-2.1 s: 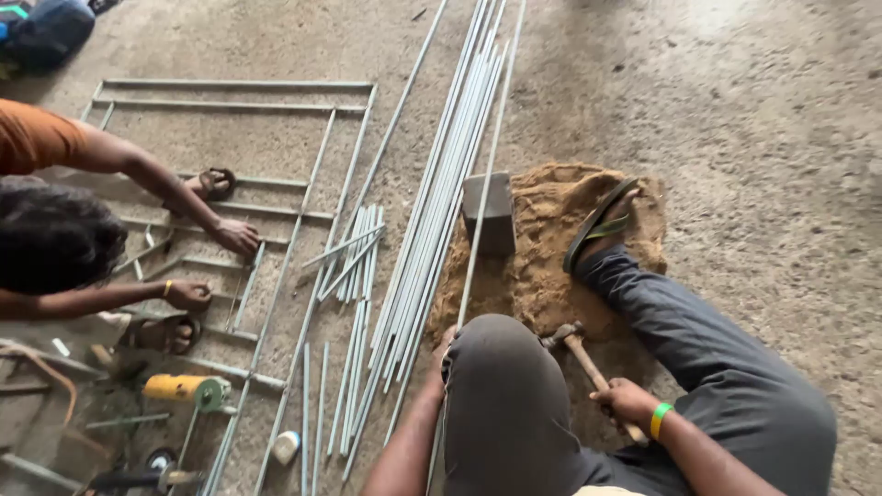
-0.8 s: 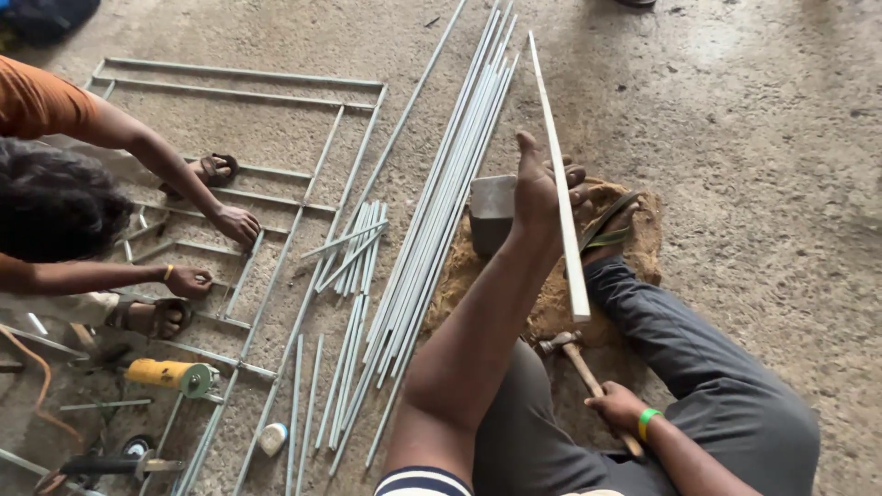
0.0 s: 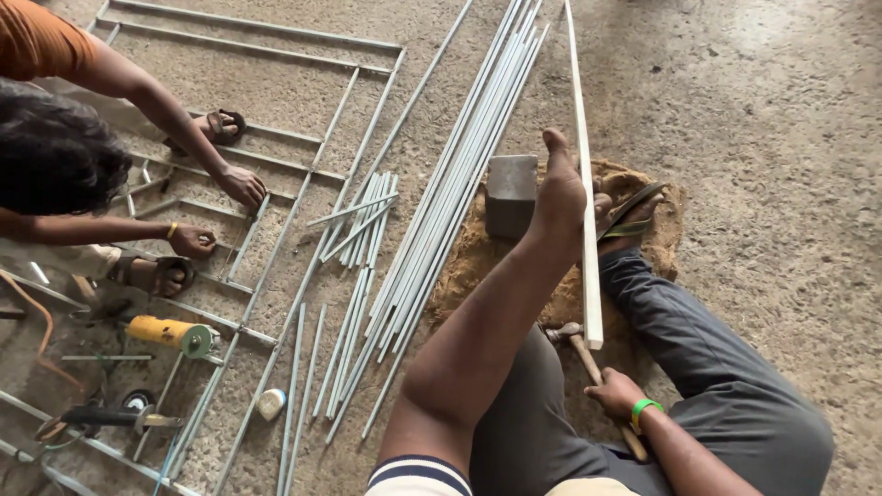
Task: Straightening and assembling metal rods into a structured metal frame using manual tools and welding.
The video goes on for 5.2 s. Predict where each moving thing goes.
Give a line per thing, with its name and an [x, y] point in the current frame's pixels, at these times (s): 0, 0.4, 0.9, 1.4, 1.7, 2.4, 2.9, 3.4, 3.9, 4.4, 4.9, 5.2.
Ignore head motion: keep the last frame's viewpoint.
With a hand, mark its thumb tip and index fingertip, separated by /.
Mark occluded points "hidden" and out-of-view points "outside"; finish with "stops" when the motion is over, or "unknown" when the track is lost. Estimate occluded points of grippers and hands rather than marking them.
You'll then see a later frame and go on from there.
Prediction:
long square metal rod: [586, 172] [586, 174] [583, 178] [584, 178] [586, 175] [584, 181] [583, 180] [587, 182] [581, 172] [577, 178] [502, 214] [501, 217]
wooden-handled hammer: [597, 378] [597, 379] [597, 380] [596, 382] [596, 381] [596, 382] [596, 380] [597, 381] [597, 381] [598, 383] [607, 393] [579, 257]
left hand: [541, 135]/[586, 154] [543, 131]/[583, 160] [547, 134]/[584, 158] [551, 139]/[585, 166] [549, 135]/[582, 157] [549, 138]/[578, 157] [551, 138]/[589, 163] [554, 135]/[592, 170] [546, 127]/[573, 142] [570, 136]/[584, 155] [489, 285]/[478, 259] [482, 312]/[472, 284]
right hand: [586, 389]/[602, 389] [585, 388]/[601, 389] [584, 389]/[601, 390] [584, 391]/[601, 390] [584, 390]/[601, 390] [584, 391]/[600, 388] [584, 390]/[600, 389] [584, 390]/[601, 389] [585, 391]/[602, 391] [584, 393]/[597, 391] [579, 384]/[579, 390] [583, 294]/[582, 268]

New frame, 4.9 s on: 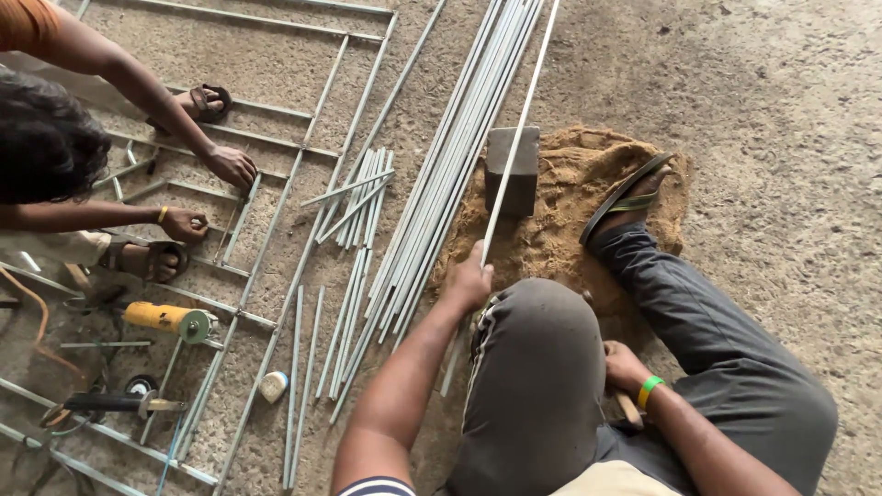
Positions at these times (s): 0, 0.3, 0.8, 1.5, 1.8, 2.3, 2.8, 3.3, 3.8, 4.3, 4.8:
long square metal rod: [502, 190] [500, 192] [498, 209] [495, 213] [495, 210] [483, 217] [491, 197] [595, 156] [592, 156] [503, 201] [490, 214]
wooden-handled hammer: [611, 369] [584, 236] [546, 144] [579, 115] [555, 134] [565, 190] [595, 348] [598, 360] [601, 360] [617, 411] [598, 184]
left hand: [489, 266]/[477, 238] [482, 292]/[472, 263] [472, 324]/[463, 291] [448, 393]/[439, 361] [439, 418]/[430, 385] [431, 413]/[426, 404] [479, 261]/[473, 260] [592, 111]/[602, 131] [567, 88]/[602, 121] [501, 238]/[499, 253] [444, 370]/[451, 402]
right hand: [582, 361]/[583, 366] [588, 274]/[587, 247] [562, 196]/[570, 195] [558, 176]/[573, 167] [569, 189]/[578, 184] [571, 242]/[577, 236] [584, 371]/[585, 379] [584, 373]/[597, 373] [590, 370]/[602, 369] [575, 374]/[577, 363] [595, 250]/[602, 232]

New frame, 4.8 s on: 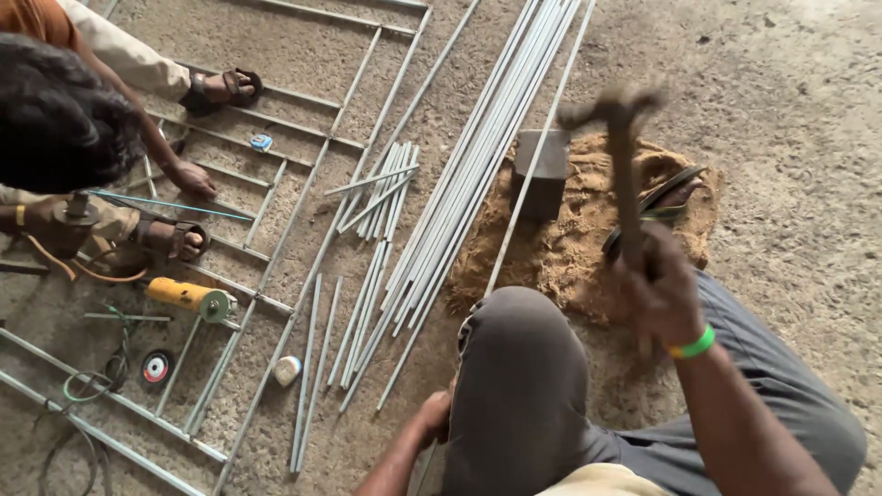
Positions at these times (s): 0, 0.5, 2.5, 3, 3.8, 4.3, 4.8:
long square metal rod: [511, 227] [511, 229] hidden hidden [511, 228] [592, 208] [663, 185]
wooden-handled hammer: [627, 200] [557, 159] [613, 146] [624, 120] [621, 343] [616, 382] [616, 385]
left hand: [456, 379]/[461, 413] [449, 401]/[457, 437] unknown
right hand: [620, 265]/[628, 248] [576, 205]/[590, 200] [604, 205]/[624, 201] [599, 186]/[617, 186] [618, 384]/[625, 398] [610, 395]/[612, 393] [600, 396]/[614, 399]

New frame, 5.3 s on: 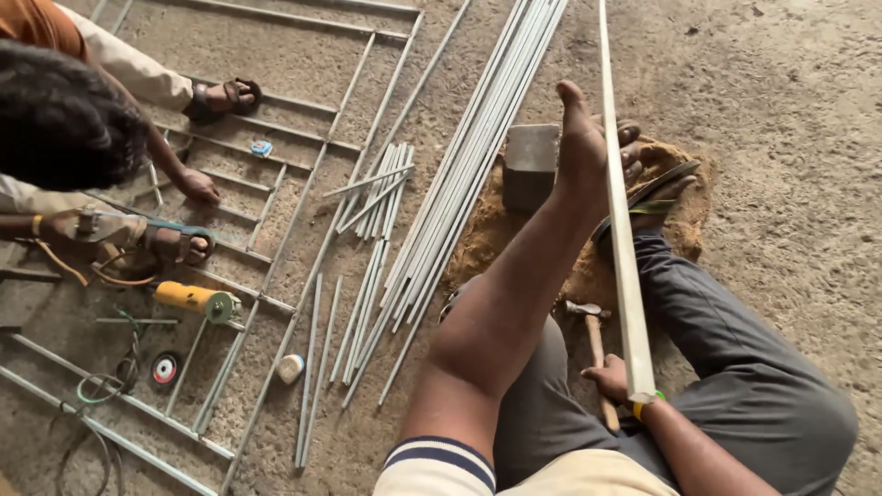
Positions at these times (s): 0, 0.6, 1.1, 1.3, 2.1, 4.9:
long square metal rod: [615, 165] [633, 172] [561, 174] [521, 193] [512, 202] hidden
wooden-handled hammer: [599, 361] [601, 359] [619, 393] [629, 391] [565, 148] [634, 241]
left hand: [554, 92]/[601, 112] [563, 82]/[636, 107] [580, 145]/[579, 155] [508, 243]/[510, 220] [477, 344]/[462, 315] unknown
right hand: [583, 372]/[599, 371] [586, 372]/[602, 376] [592, 363]/[584, 369] [601, 353]/[593, 354] [574, 203]/[584, 202] [620, 287]/[631, 291]

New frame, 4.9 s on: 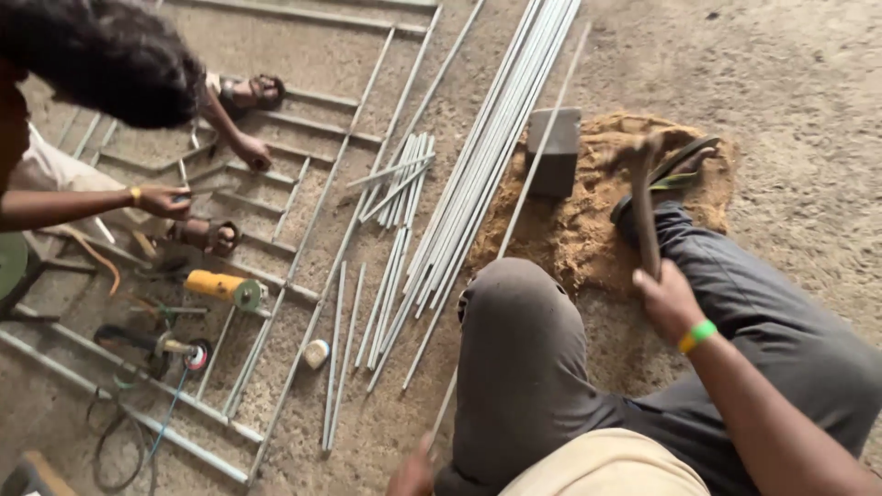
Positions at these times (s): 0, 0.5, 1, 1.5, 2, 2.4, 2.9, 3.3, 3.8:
long square metal rod: hidden [532, 213] [656, 160] [650, 164] [618, 171] [517, 203] [521, 206] [525, 215] [526, 230]
wooden-handled hammer: [646, 227] [647, 389] [620, 357] [622, 352] [621, 351] [654, 404] [643, 128] [575, 142] [578, 146]
right hand: [634, 274]/[644, 277] [622, 372]/[618, 380] [614, 378]/[629, 378] [612, 369]/[629, 370] [616, 375]/[621, 376] [612, 356]/[607, 359] [624, 183]/[633, 164] [587, 192]/[596, 189] [593, 196]/[601, 190]

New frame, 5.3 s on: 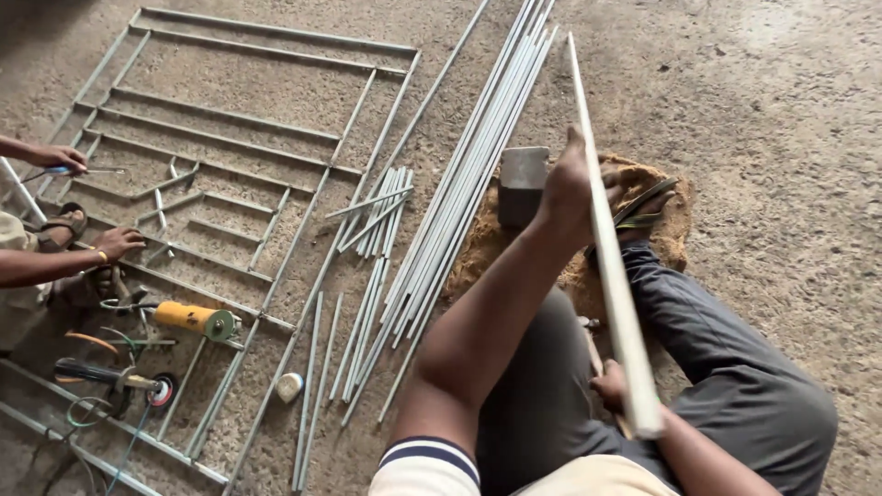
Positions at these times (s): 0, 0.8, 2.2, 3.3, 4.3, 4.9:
long square metal rod: [598, 193] [591, 200] [586, 198] [503, 228] stops
wooden-handled hammer: [597, 365] [596, 366] [593, 363] [634, 421] [541, 176] [550, 160]
left hand: [568, 130]/[596, 158] [539, 112]/[595, 139] [549, 124]/[596, 129] [502, 210]/[518, 221] [485, 287]/[490, 316] [473, 343]/[481, 359]
right hand: [593, 383]/[600, 380] [589, 381]/[603, 376] [586, 376]/[600, 372] [594, 366]/[590, 369] [557, 199]/[563, 200] [560, 204]/[572, 199]

